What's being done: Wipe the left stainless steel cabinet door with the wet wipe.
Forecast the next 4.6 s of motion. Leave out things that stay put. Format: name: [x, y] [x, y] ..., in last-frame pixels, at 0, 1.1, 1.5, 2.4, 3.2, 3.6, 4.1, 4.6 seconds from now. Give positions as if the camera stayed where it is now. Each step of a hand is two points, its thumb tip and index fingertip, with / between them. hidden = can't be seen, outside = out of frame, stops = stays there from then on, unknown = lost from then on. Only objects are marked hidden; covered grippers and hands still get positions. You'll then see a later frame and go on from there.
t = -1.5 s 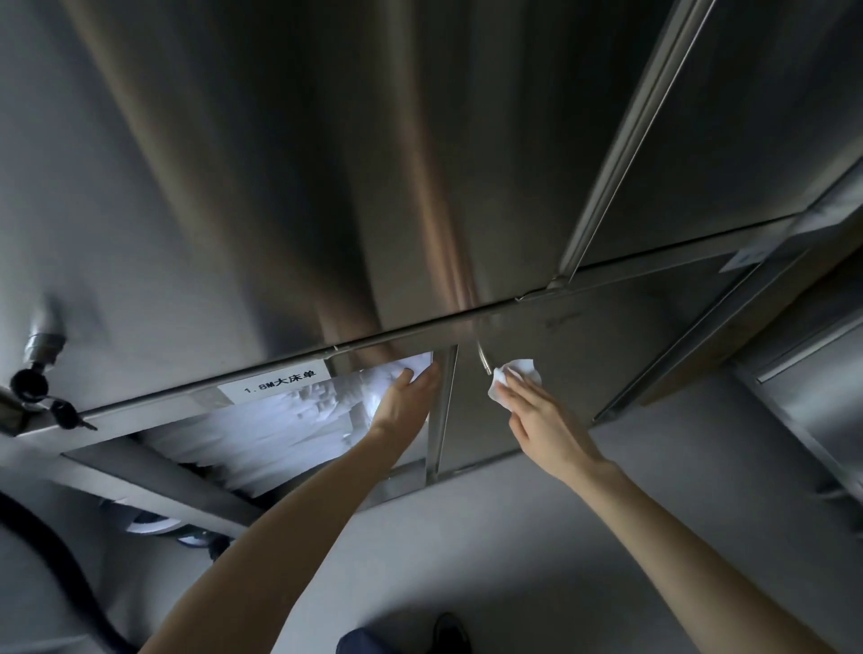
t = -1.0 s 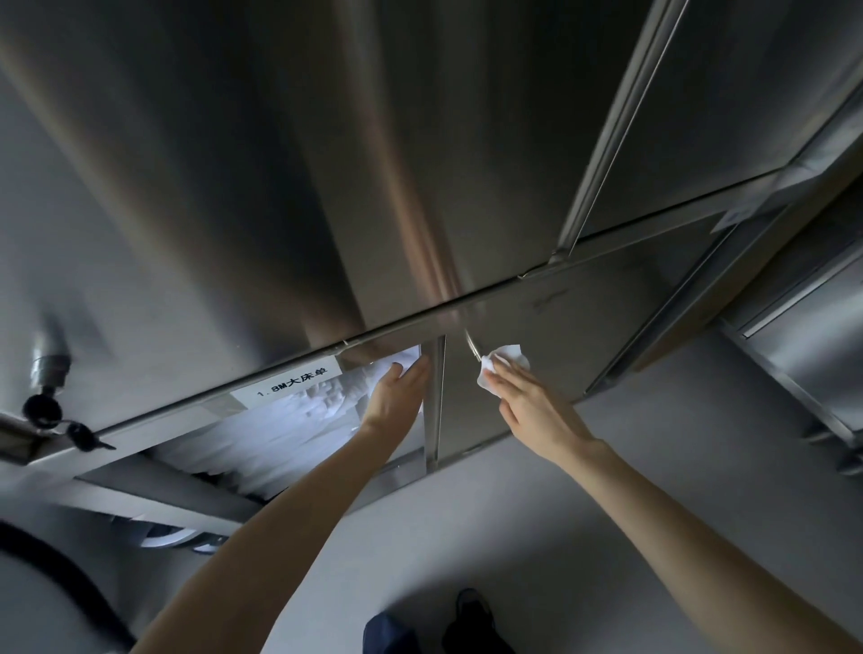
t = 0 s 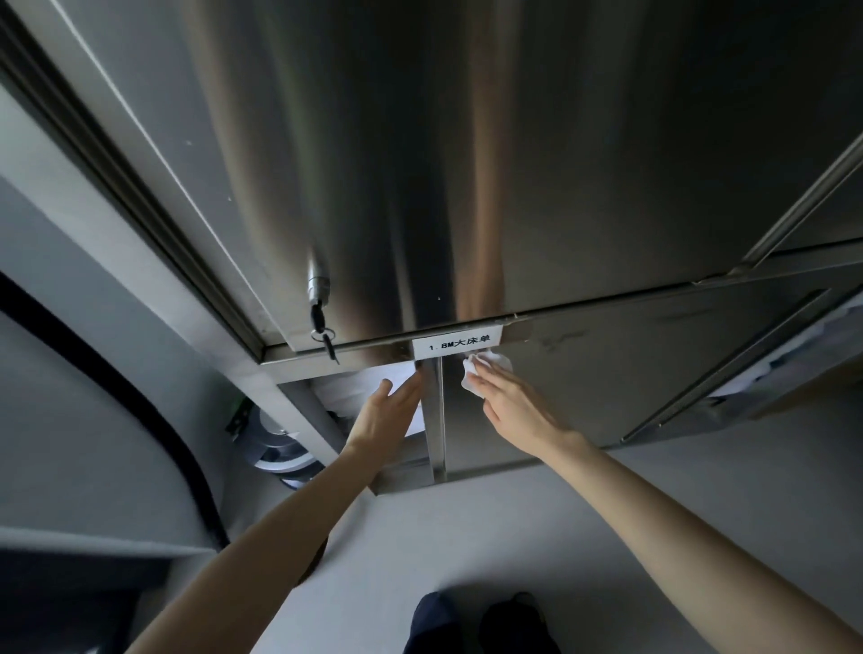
white wet wipe: [485, 371] [385, 387] [365, 389] [330, 390] [311, 373] stops
stainless steel sliding cabinet door with lock: [587, 378] [515, 394] [502, 400] [465, 385] stops
left hand: [402, 411]/[426, 378] [308, 429]/[336, 393] [296, 436]/[318, 397] [316, 412]/[278, 396] [319, 413]/[281, 418] [318, 416]/[276, 407] [326, 439]/[289, 425] [323, 426]/[296, 412]
right hand: [495, 409]/[474, 377] [399, 402]/[366, 382] [382, 407]/[343, 383] [342, 401]/[321, 386] [316, 393]/[307, 363] [315, 391]/[310, 360] [319, 388]/[311, 370] [292, 389]/[284, 367]

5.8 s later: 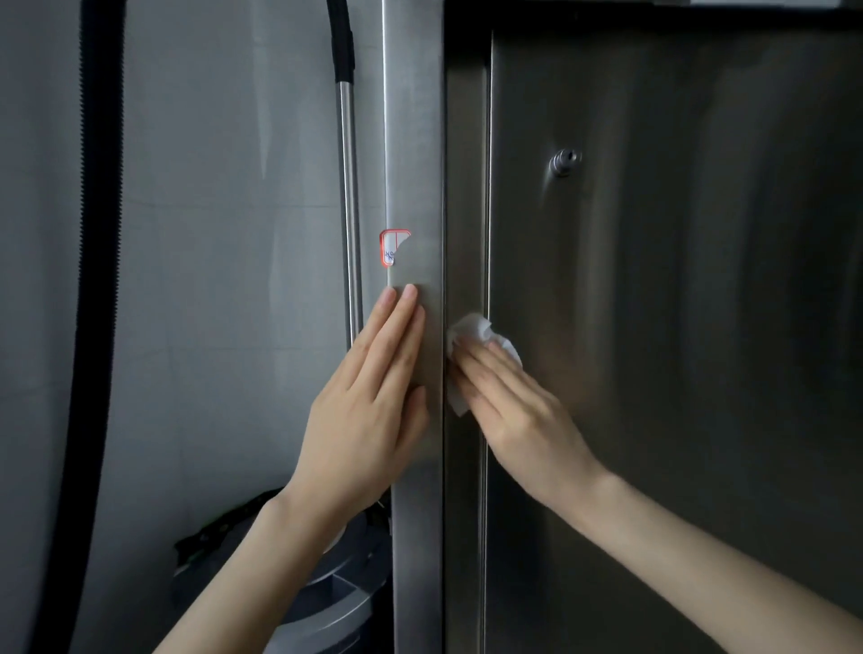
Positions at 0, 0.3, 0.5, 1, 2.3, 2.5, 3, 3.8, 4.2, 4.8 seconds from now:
white wet wipe: [476, 351] [475, 360] [475, 549] outside [475, 560] outside outside [475, 317] [475, 144] [477, 35]
left hand: [410, 381]/[414, 308] [407, 401]/[410, 331] [405, 428]/[414, 356] [440, 458]/[441, 443] [409, 468]/[405, 398] [418, 467]/[405, 399] [428, 462]/[404, 401] [422, 401]/[403, 327] [431, 298]/[403, 211] [437, 345]/[426, 214]
right hand: [479, 373]/[461, 352] [476, 385]/[463, 364] [482, 555]/[468, 537] outside [480, 604]/[462, 564] outside outside [465, 377]/[456, 326] [478, 195]/[458, 151] [478, 89]/[464, 76]

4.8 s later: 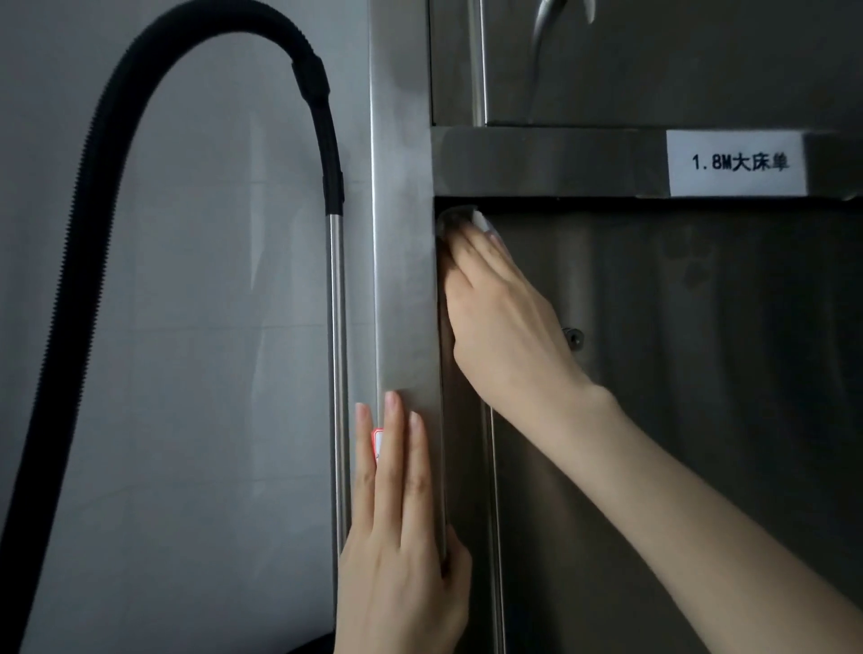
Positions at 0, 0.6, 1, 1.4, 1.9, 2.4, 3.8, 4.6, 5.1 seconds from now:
white wet wipe: [467, 225] [482, 332] [484, 535] outside outside outside outside [468, 359] [466, 295]
left hand: [437, 537]/[422, 404] [409, 639]/[406, 540] outside/[411, 597] outside outside outside outside outside/[438, 591] outside/[426, 592]
right hand: [472, 280]/[454, 252] [486, 395]/[472, 358] [488, 592]/[467, 551] outside outside outside outside [481, 377]/[461, 351] [477, 353]/[452, 307]

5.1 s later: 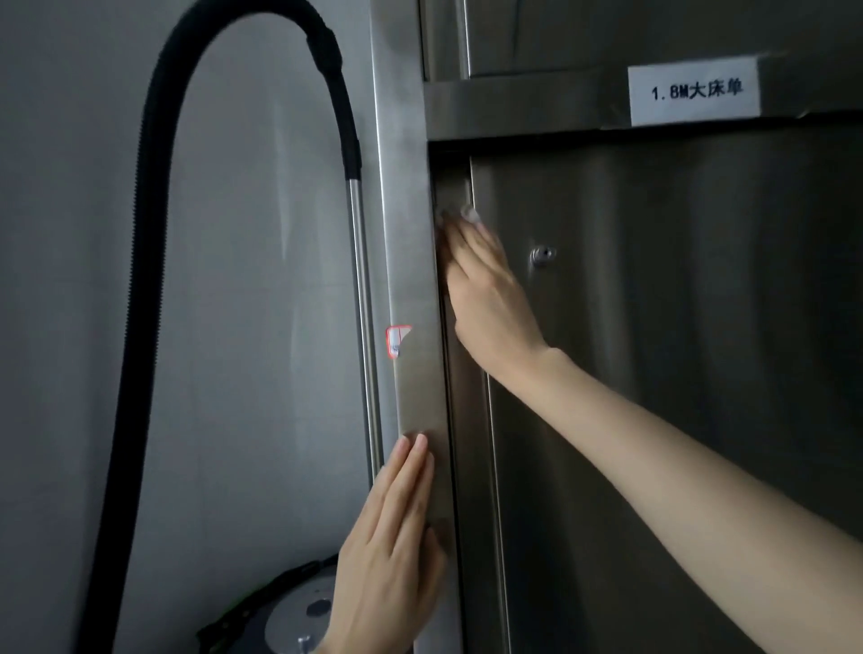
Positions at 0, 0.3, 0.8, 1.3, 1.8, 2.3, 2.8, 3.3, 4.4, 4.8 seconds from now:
white wet wipe: [460, 222] [479, 514] outside outside outside outside outside hidden hidden outside
left hand: [424, 521]/[432, 446] [425, 617]/[431, 543] outside outside outside outside/[860, 576] outside unknown
right hand: [469, 269]/[450, 236] [487, 562]/[464, 526] outside outside outside outside unknown

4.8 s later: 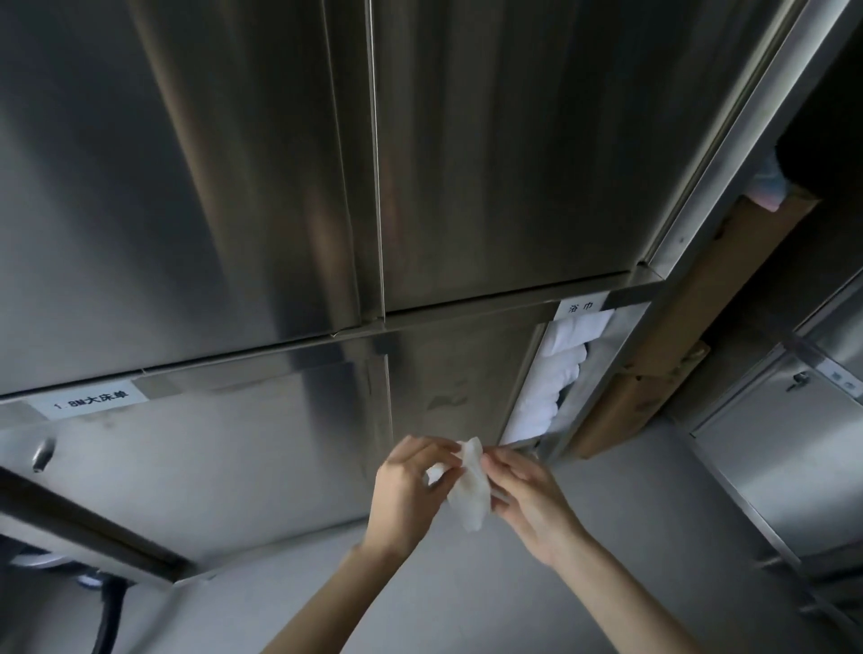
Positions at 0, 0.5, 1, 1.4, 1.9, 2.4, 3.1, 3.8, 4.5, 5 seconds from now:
white wet wipe: [467, 483] [588, 443] [478, 406] [410, 390] [377, 376] [381, 366] [385, 353] [383, 365] [376, 360] [381, 378]
left hand: [460, 468]/[456, 466] [532, 454]/[525, 434] [419, 460]/[416, 428] [375, 441]/[359, 398] [373, 422]/[358, 391] [351, 391]/[342, 370] [361, 399]/[349, 379] stops
right hand: [481, 457]/[465, 454] [579, 436]/[580, 423] [481, 405]/[470, 400] [413, 382]/[405, 380] [377, 375]/[373, 365] [377, 363]/[371, 357] [386, 364]/[376, 350] [390, 372]/[382, 358] [380, 358]/[379, 356] [387, 378]/[381, 376]

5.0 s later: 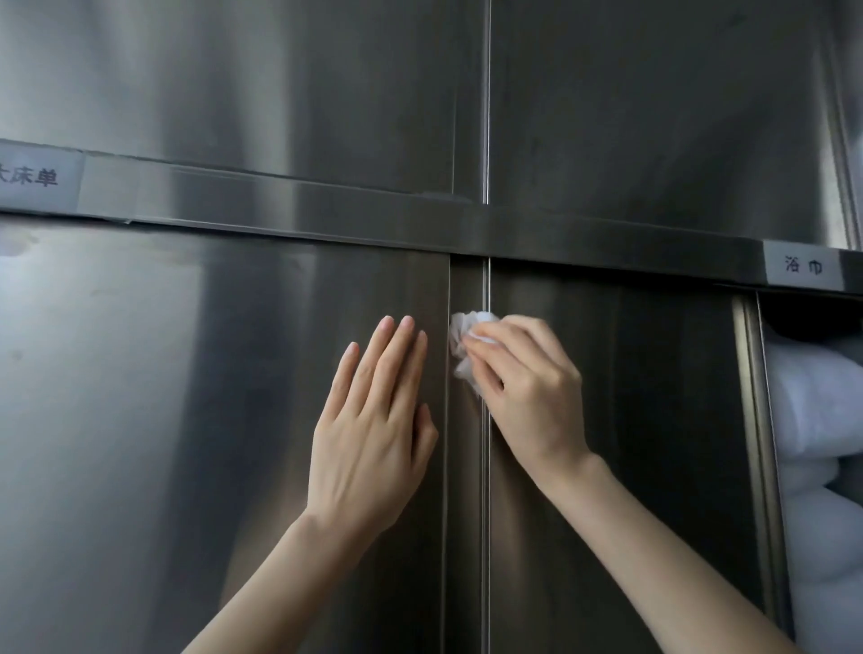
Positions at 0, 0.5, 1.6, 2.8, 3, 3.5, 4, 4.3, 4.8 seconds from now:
white wet wipe: [472, 342] [464, 521] outside outside outside outside outside outside outside
left hand: [414, 398]/[410, 332] [383, 550]/[384, 477] outside outside outside outside outside outside outside
right hand: [485, 342]/[474, 335] [463, 515]/[457, 506] outside outside outside outside outside outside outside

